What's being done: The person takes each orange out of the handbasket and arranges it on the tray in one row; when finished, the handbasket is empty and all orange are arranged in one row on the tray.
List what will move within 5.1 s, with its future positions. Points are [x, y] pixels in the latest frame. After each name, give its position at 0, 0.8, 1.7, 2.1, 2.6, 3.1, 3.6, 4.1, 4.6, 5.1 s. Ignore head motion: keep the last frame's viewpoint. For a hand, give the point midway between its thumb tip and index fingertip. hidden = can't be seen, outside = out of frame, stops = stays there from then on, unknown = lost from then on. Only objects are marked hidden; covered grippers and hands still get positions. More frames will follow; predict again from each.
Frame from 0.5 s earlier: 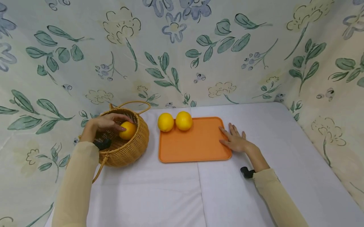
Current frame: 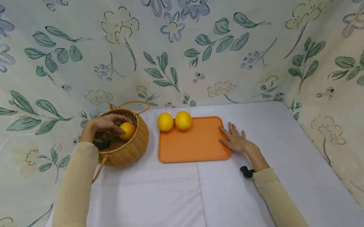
orange: [127, 131] [127, 126] [161, 96] [193, 106] [205, 115] [205, 118] [204, 119] [202, 119] [199, 119] [199, 119]
left hand: [131, 128] [131, 122] [164, 96] [199, 104] [212, 112] [214, 118] [212, 118] [208, 118] [204, 118] [203, 118]

